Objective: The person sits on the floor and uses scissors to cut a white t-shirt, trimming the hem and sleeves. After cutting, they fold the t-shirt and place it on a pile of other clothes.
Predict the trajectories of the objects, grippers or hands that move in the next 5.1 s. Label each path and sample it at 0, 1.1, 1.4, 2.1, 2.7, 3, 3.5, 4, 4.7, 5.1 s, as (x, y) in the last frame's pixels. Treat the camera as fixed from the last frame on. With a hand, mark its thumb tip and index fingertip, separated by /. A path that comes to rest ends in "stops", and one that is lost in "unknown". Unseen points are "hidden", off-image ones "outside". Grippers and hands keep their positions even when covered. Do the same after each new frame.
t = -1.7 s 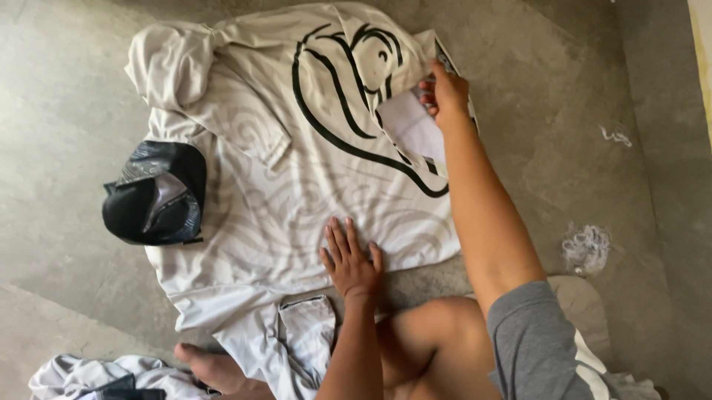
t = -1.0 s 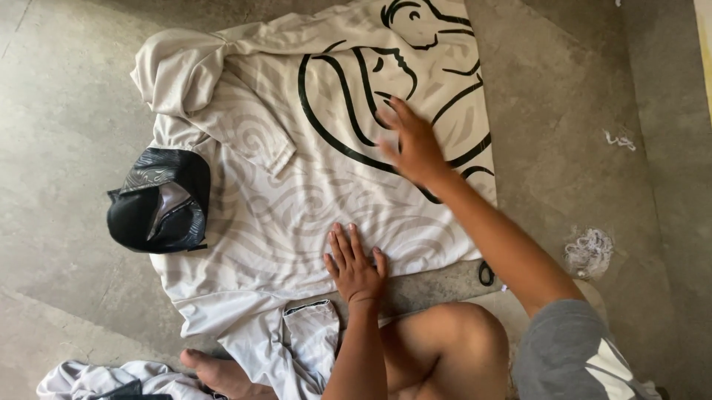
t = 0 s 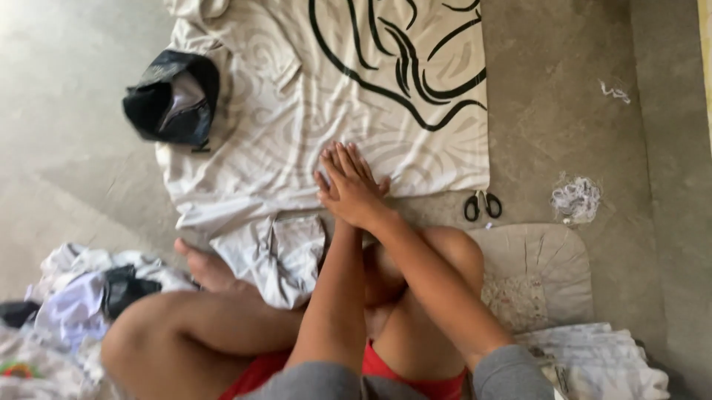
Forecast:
white long-sleeved shirt with black print and collar: (320, 94) (273, 180) (248, 180) (312, 104) (290, 102) (281, 120) (282, 134) (273, 145) (269, 148) (265, 150)
left hand: (364, 188)/(345, 154) (250, 254)/(218, 223) (258, 260)/(254, 253) (231, 144)/(214, 132) (154, 114)/(119, 89) (217, 192)/(190, 169) (247, 233)/(237, 214) (287, 274)/(282, 275) (281, 272)/(279, 266) (269, 255)/(271, 250)
right hand: (323, 196)/(327, 156) (305, 325)/(295, 304) (279, 365)/(274, 339) (312, 259)/(308, 250) (308, 243)/(304, 237) (290, 308)/(282, 269) (309, 321)/(275, 317) (312, 341)/(292, 309) (294, 342)/(294, 292) (290, 310)/(279, 287)

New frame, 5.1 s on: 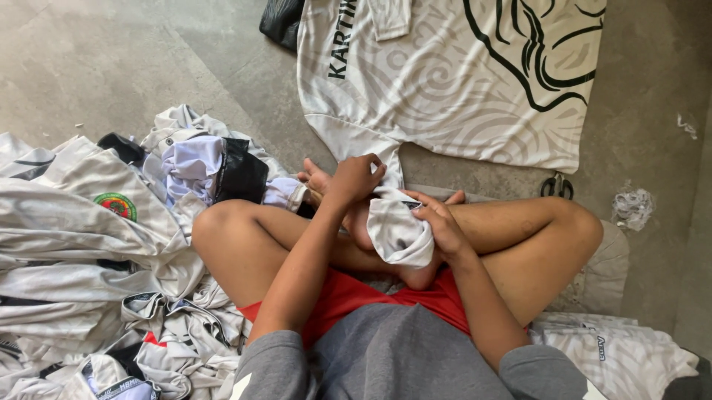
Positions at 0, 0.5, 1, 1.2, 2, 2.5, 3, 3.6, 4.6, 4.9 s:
left hand: (383, 167)/(379, 167) (335, 149)/(319, 153) (332, 128)/(322, 127) (326, 144)/(322, 130) (404, 198)/(403, 184) (394, 158)/(391, 162) (369, 146)/(350, 173) (349, 157)/(345, 152) (338, 124)/(334, 123) (337, 122)/(333, 125)
right hand: (413, 210)/(398, 192) (388, 203)/(401, 180) (358, 260)/(365, 214) (379, 238)/(371, 230) (489, 119)/(472, 106) (385, 178)/(398, 166) (438, 136)/(423, 124) (461, 116)/(452, 106) (461, 110)/(452, 100) (445, 99)/(434, 98)

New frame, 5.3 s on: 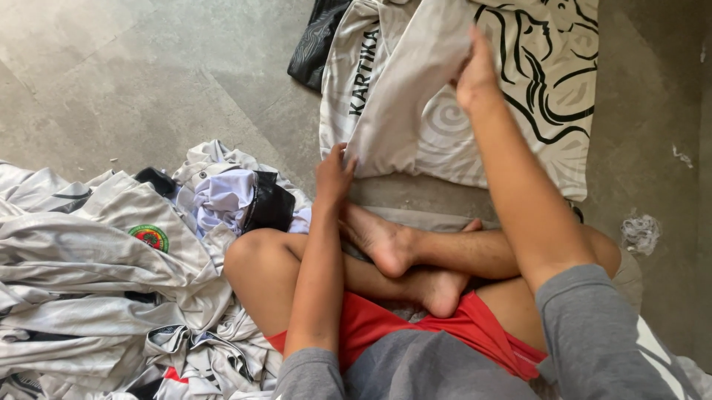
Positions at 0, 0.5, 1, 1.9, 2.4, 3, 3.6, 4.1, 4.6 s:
white long-sleeved shirt with black print and collar: (451, 94) (450, 100) (456, 92) (458, 93) (457, 99) (451, 92) (431, 80) (450, 76) (464, 90)
left hand: (356, 158)/(347, 146) (337, 155)/(336, 156) (343, 154)/(340, 152) (340, 154)/(337, 159) (351, 165)/(343, 165) (353, 155)/(343, 166) (344, 156)/(340, 163) (344, 169)/(335, 168) (337, 171)/(330, 171)
right hand: (473, 25)/(453, 27) (395, 175)/(418, 150) (403, 185)/(418, 176) (423, 168)/(424, 174) (421, 177)/(425, 168) (415, 80)/(422, 76) (419, 23)/(431, 21) (410, 160)/(414, 140) (419, 192)/(425, 180)

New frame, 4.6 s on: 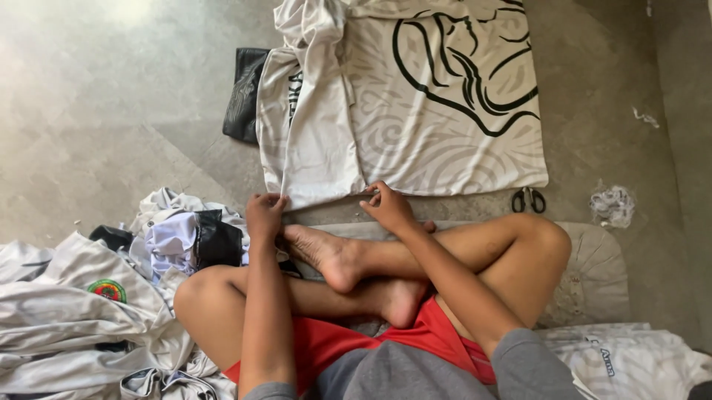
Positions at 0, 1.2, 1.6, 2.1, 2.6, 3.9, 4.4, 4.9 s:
white long-sleeved shirt with black print and collar: (389, 98) (387, 104) (384, 100) (383, 93) (374, 95) (394, 102) (405, 103) (400, 108)
left hand: (284, 196)/(278, 197) (285, 190)/(278, 181) (346, 166)/(315, 154) (349, 166)/(314, 149) (345, 162)/(312, 146) (360, 172)/(323, 155) (357, 178)/(346, 163) (381, 207)/(378, 198)
right hand: (362, 204)/(368, 192) (362, 197)/(365, 199) (374, 185)/(371, 185) (350, 62)/(356, 59) outside (484, 164)/(501, 135) (440, 190)/(436, 163) (440, 201)/(439, 197)

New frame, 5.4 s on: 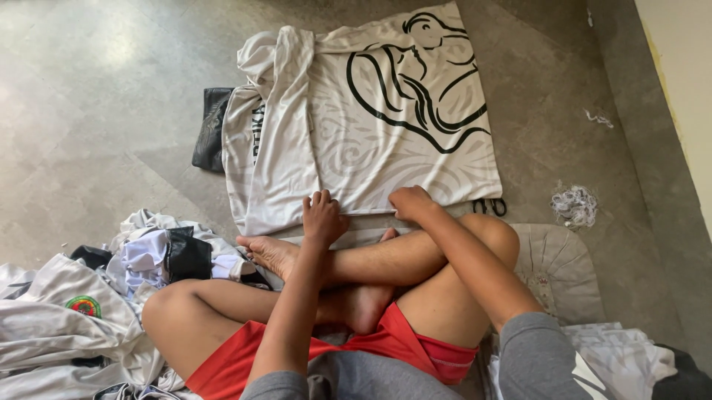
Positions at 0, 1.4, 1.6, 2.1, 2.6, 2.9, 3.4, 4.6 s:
white long-sleeved shirt with black print and collar: (356, 124) (353, 128) (351, 125) (342, 120) (330, 109) (332, 112) (317, 104) (327, 113)
left hand: (339, 220)/(333, 213) (325, 196)/(308, 177) (303, 186)/(289, 169) (301, 142)/(272, 132) (307, 140)/(271, 126) stops
right hand: (397, 215)/(397, 208) (391, 212)/(396, 206) (391, 211)/(396, 205) (376, 186)/(382, 188) (266, 37)/(261, 23) (268, 57)/(260, 48) (272, 16)/(268, 27) (270, 62)/(275, 58)

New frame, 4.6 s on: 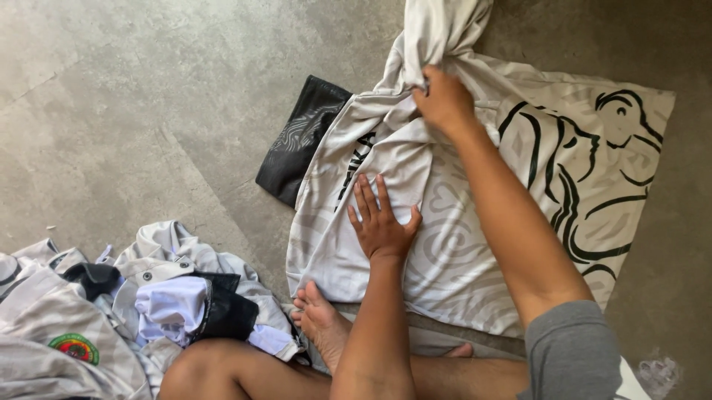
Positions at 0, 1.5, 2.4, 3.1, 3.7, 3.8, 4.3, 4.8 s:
white long-sleeved shirt with black print and collar: (462, 194) (454, 180) (472, 183) (472, 180) (477, 194) (470, 197) (478, 223) (473, 233)
left hand: (414, 207)/(378, 177) (415, 201)/(377, 173) (403, 204)/(375, 176) (416, 205)/(381, 175) (417, 215)/(382, 185) (415, 219)/(376, 187) (332, 272)/(312, 268) (300, 289)/(282, 278)
right hand: (414, 89)/(421, 80) (310, 73)/(308, 67) (325, 112)/(346, 70) (542, 131)/(558, 111) (456, 329)/(453, 290) (464, 350)/(462, 314) (459, 340)/(460, 315) (392, 347)/(388, 322)

